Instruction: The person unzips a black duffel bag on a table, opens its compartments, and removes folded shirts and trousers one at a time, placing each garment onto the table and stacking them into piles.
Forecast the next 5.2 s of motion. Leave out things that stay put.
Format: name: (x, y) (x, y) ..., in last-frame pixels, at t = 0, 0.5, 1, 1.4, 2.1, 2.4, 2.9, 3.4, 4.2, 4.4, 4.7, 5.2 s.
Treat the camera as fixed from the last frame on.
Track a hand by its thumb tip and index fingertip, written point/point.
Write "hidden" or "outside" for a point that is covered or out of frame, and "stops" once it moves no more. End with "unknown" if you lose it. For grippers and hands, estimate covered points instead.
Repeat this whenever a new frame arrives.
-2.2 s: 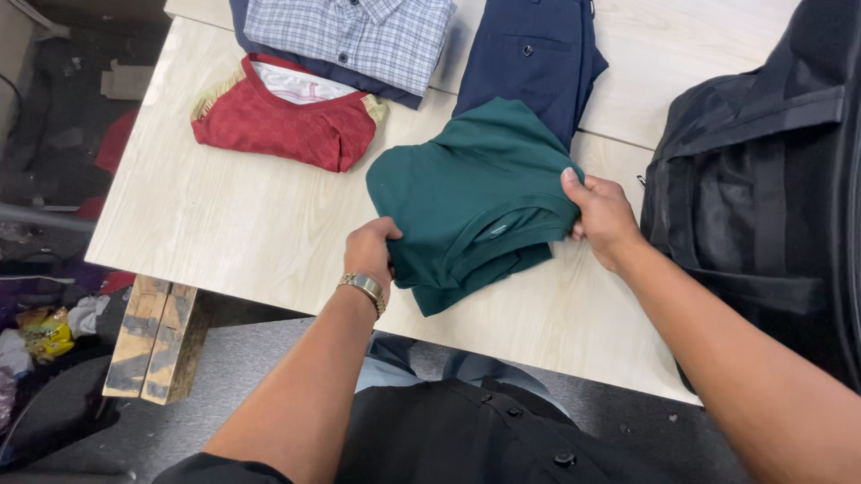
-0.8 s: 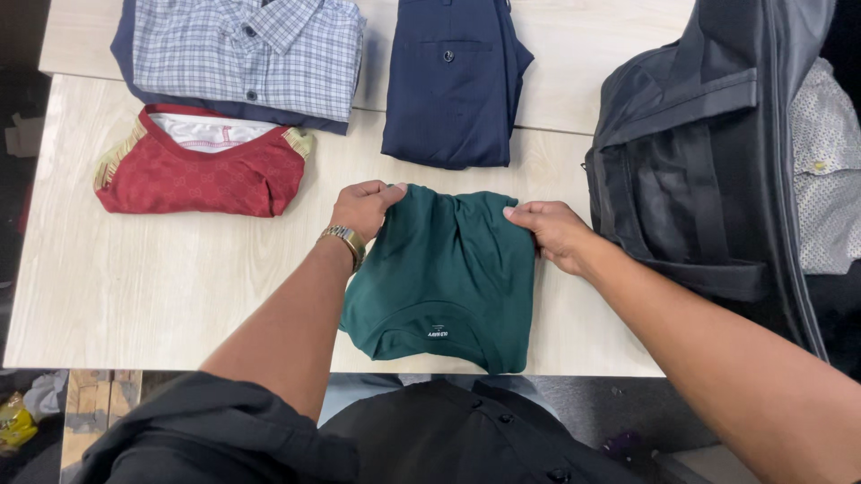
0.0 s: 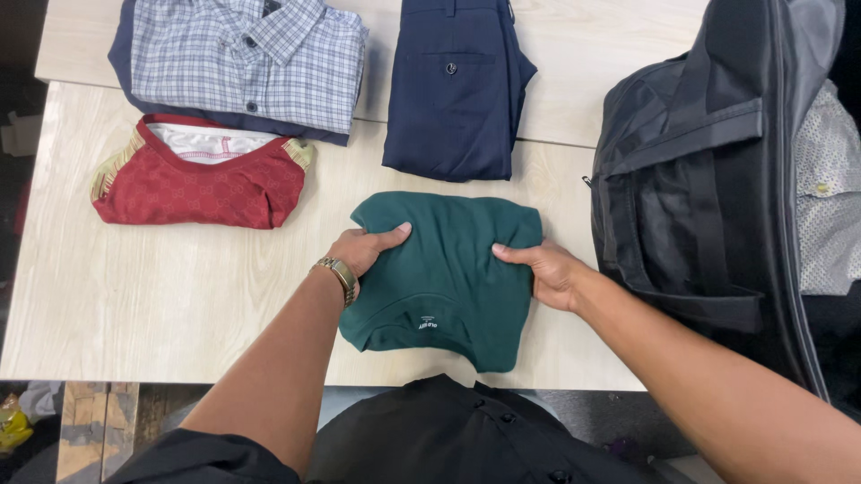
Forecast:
dark green T-shirt: (444, 278) (456, 230) (450, 281) (472, 291) (416, 235) (302, 213) (167, 141) (156, 147) (138, 170) stops
white patterned collared shirt: (829, 188) (829, 188) (829, 188) (829, 188) (829, 188) (829, 188) (829, 188) (829, 188) (829, 188) (829, 188) (829, 188) (781, 176)
left hand: (408, 226)/(369, 236) (403, 227)/(381, 227) (393, 281)/(357, 287) (433, 254)/(421, 267) (369, 278)/(360, 233) (247, 229)/(242, 217) (96, 120)/(43, 95) (227, 180)/(205, 137) (209, 208)/(184, 145) (339, 221)/(342, 164) (826, 228)/outside (721, 315)/(749, 242)
right hand: (494, 247)/(484, 243) (517, 262)/(525, 238) (505, 289)/(534, 261) (467, 325)/(470, 256) (457, 209)/(440, 191) (422, 167)/(404, 163) (317, 172)/(330, 158) (291, 235)/(252, 172) (457, 245)/(455, 217) (652, 173)/(635, 149) outside (840, 176)/outside

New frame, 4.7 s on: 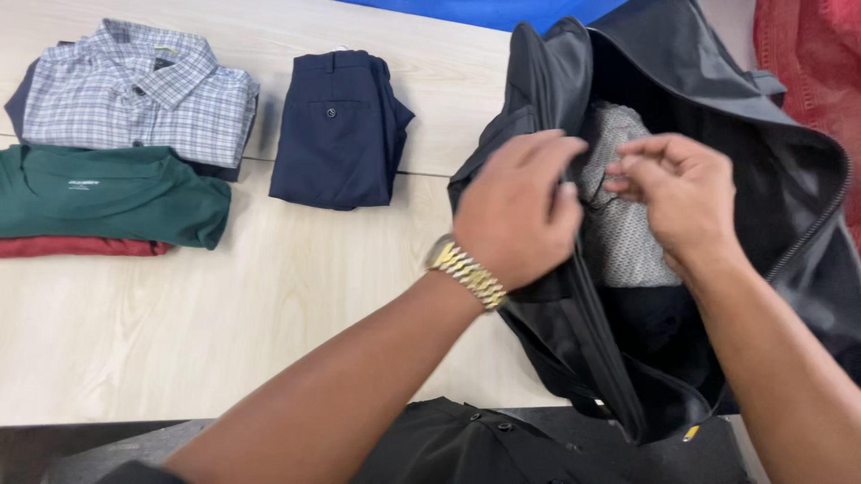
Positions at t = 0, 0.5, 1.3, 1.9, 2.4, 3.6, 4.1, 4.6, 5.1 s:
white patterned collared shirt: (626, 208) (598, 195) (614, 204) (661, 145) (643, 123) (378, 262) (369, 283) (371, 239) (359, 275)
left hand: (558, 193)/(568, 154) (575, 303)/(590, 245) (594, 236)/(571, 218) (577, 142)/(532, 119) (428, 137)/(553, 149) (317, 255)/(305, 259) (316, 259)/(290, 273) (306, 258)/(305, 239) (292, 285)/(262, 301)
right hand: (626, 158)/(618, 149) (647, 196)/(673, 185) (656, 191)/(637, 183) (763, 118)/(718, 93) (804, 82)/(736, 37) (428, 249)/(450, 228) (411, 261)/(407, 256) (434, 264)/(426, 246) (413, 264)/(437, 257)

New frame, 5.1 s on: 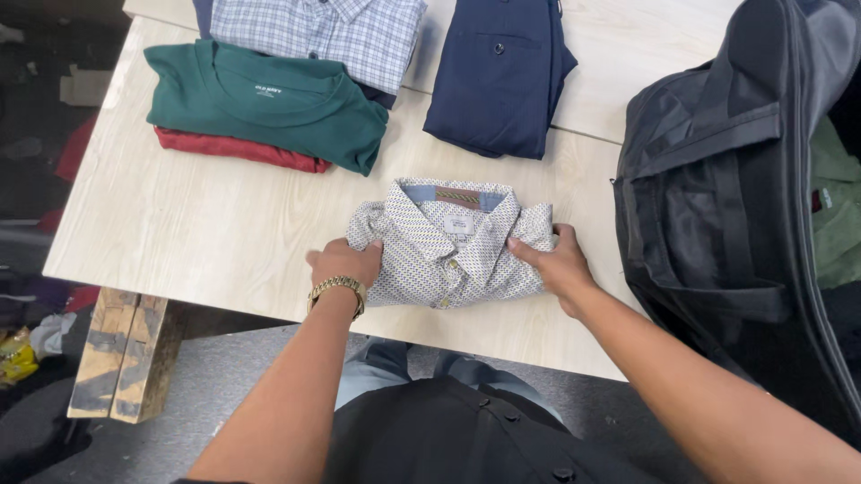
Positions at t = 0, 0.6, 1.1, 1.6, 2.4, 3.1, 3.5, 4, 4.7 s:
white patterned collared shirt: (451, 246) outside outside outside outside outside stops
left hand: (380, 245)/(347, 254) outside outside outside (277, 3)/outside (315, 109)/(283, 49) (487, 173)/(463, 115) (704, 182)/(667, 117) (809, 286)/(771, 276)
right hand: (512, 246)/(535, 240) (466, 35)/(467, 12) (394, 7)/outside (303, 11)/outside (301, 30)/outside (474, 125)/(502, 90) (635, 179)/(680, 105) (773, 203)/(786, 128) (747, 277)/(805, 208)

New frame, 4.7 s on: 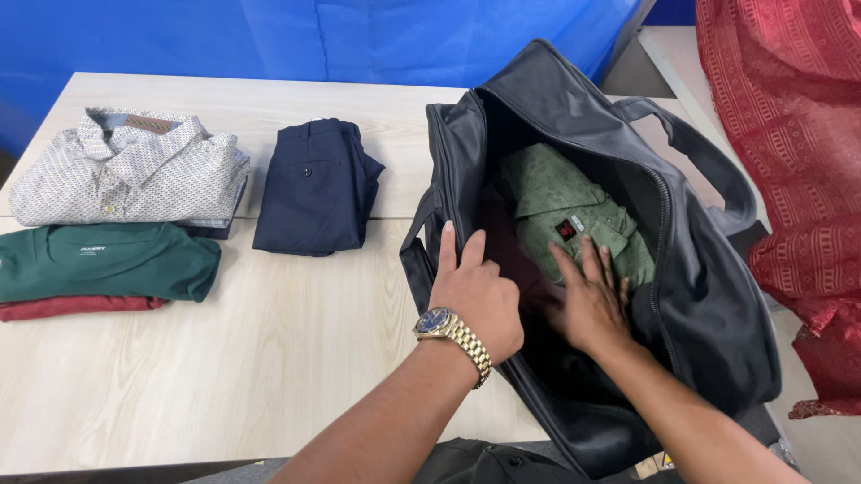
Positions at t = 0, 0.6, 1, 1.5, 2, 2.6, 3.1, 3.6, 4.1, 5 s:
charcoal button-up shirt: (592, 363) (586, 334) (586, 317) (573, 230) (404, 263) (150, 277) (279, 301) (248, 281) (230, 298) (151, 242)
left hand: (503, 309)/(492, 307) (494, 307)/(485, 297) (488, 311)/(482, 298) (522, 235)/(478, 186) (272, 176)/(271, 153) (140, 215)/(110, 203) (280, 327)/(282, 302) (297, 307)/(288, 319) (265, 313)/(256, 316) (297, 298)/(306, 289)
right hand: (539, 308)/(554, 243) (576, 365)/(568, 277) (584, 291)/(588, 268) (654, 201)/(632, 188) (536, 202)/(521, 189) (352, 251)/(346, 232) (452, 283)/(429, 298) (345, 303)/(392, 273) (359, 311)/(378, 289) (366, 268)/(337, 279)

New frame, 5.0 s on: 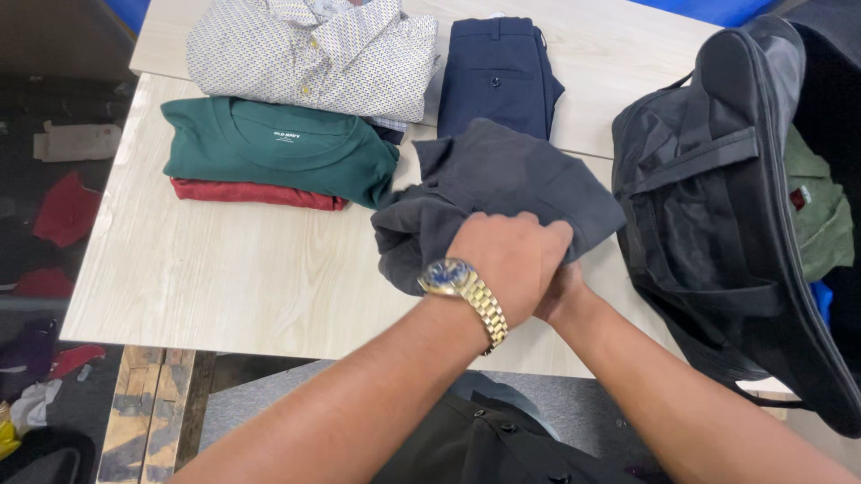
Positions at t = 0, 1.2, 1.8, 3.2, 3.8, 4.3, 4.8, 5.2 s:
charcoal button-up shirt: (491, 195) (451, 270) (460, 247) (445, 281) (432, 233) (477, 186) (453, 233) (381, 24)
left hand: (532, 261)/(536, 251) (369, 249)/(349, 243) (406, 220)/(402, 219) (396, 270)/(366, 269) (371, 223)/(360, 214) (416, 178)/(391, 175) (399, 224)/(384, 232) (285, 11)/(259, 14)
right hand: (546, 224)/(498, 229) (521, 260)/(524, 251) (529, 230)/(514, 228) (498, 293)/(497, 299) (506, 245)/(501, 240) (536, 210)/(529, 201) (501, 261)/(495, 242) (468, 69)/(457, 53)

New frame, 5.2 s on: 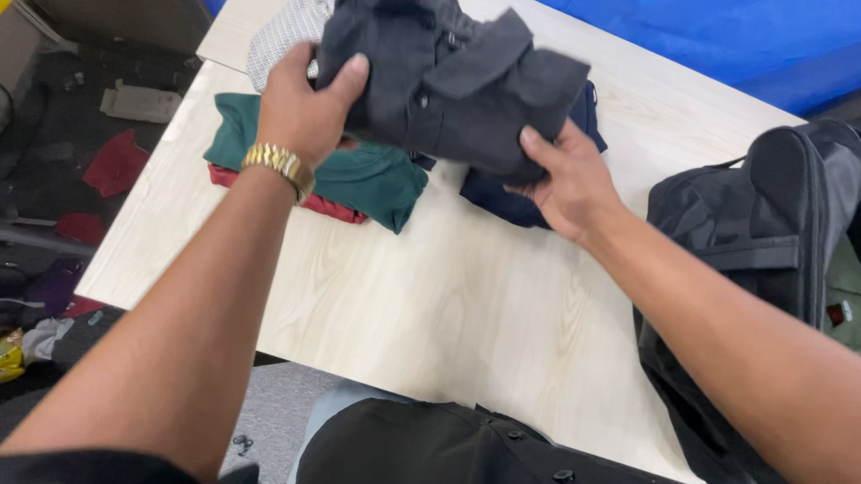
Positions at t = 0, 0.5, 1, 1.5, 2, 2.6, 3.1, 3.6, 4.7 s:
charcoal button-up shirt: (451, 87) (394, 57) (395, 58) (397, 69) (400, 71) (393, 84) stops
left hand: (361, 63)/(336, 57) (318, 33)/(296, 33) (386, 44)/outside (399, 68)/(388, 26) (408, 76)/(399, 25) (377, 226)/(364, 215) (468, 350)/(471, 309) (706, 402)/(733, 369) (702, 424)/(710, 371)
right hand: (528, 137)/(520, 118) (462, 87)/(458, 95) (408, 91)/(419, 29) (410, 129)/(413, 73) (408, 132)/(413, 76) (471, 231)/(502, 162) (693, 343)/(750, 288) (834, 343)/(842, 315) (740, 369)/(800, 324)

